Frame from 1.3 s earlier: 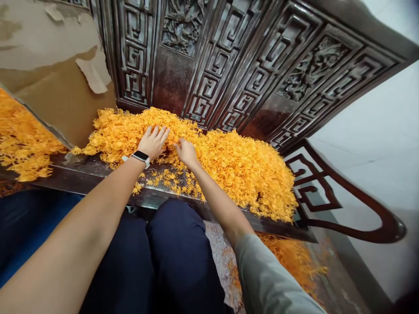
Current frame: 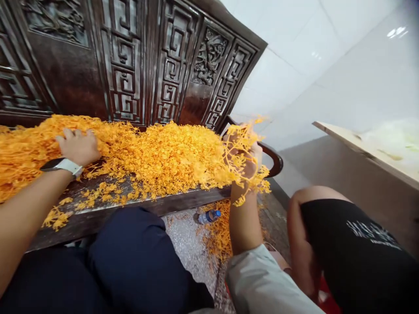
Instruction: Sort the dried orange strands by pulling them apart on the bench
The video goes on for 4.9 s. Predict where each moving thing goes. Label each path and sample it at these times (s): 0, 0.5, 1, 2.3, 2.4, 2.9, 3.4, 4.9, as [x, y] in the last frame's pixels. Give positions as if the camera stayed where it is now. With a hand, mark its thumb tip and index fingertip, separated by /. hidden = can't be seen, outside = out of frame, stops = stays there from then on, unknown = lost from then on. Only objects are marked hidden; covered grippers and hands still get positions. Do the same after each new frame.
dried orange branching sprig: [244, 159] [184, 138] [175, 139] [124, 129] [139, 127] [159, 149] [118, 138] [138, 110]
left hand: [97, 148]/[88, 137] [179, 146]/[178, 144] [160, 139]/[154, 146] [117, 132]/[121, 140] [129, 136]/[130, 143] [147, 150]/[147, 150] [112, 139]/[111, 147] [133, 125]/[137, 134]
right hand: [244, 126]/[238, 132] [193, 129]/[195, 129] [194, 128]/[192, 121] [166, 152]/[168, 157] [159, 146]/[161, 145] [166, 137]/[165, 146] [148, 200]/[152, 208] [185, 143]/[188, 137]

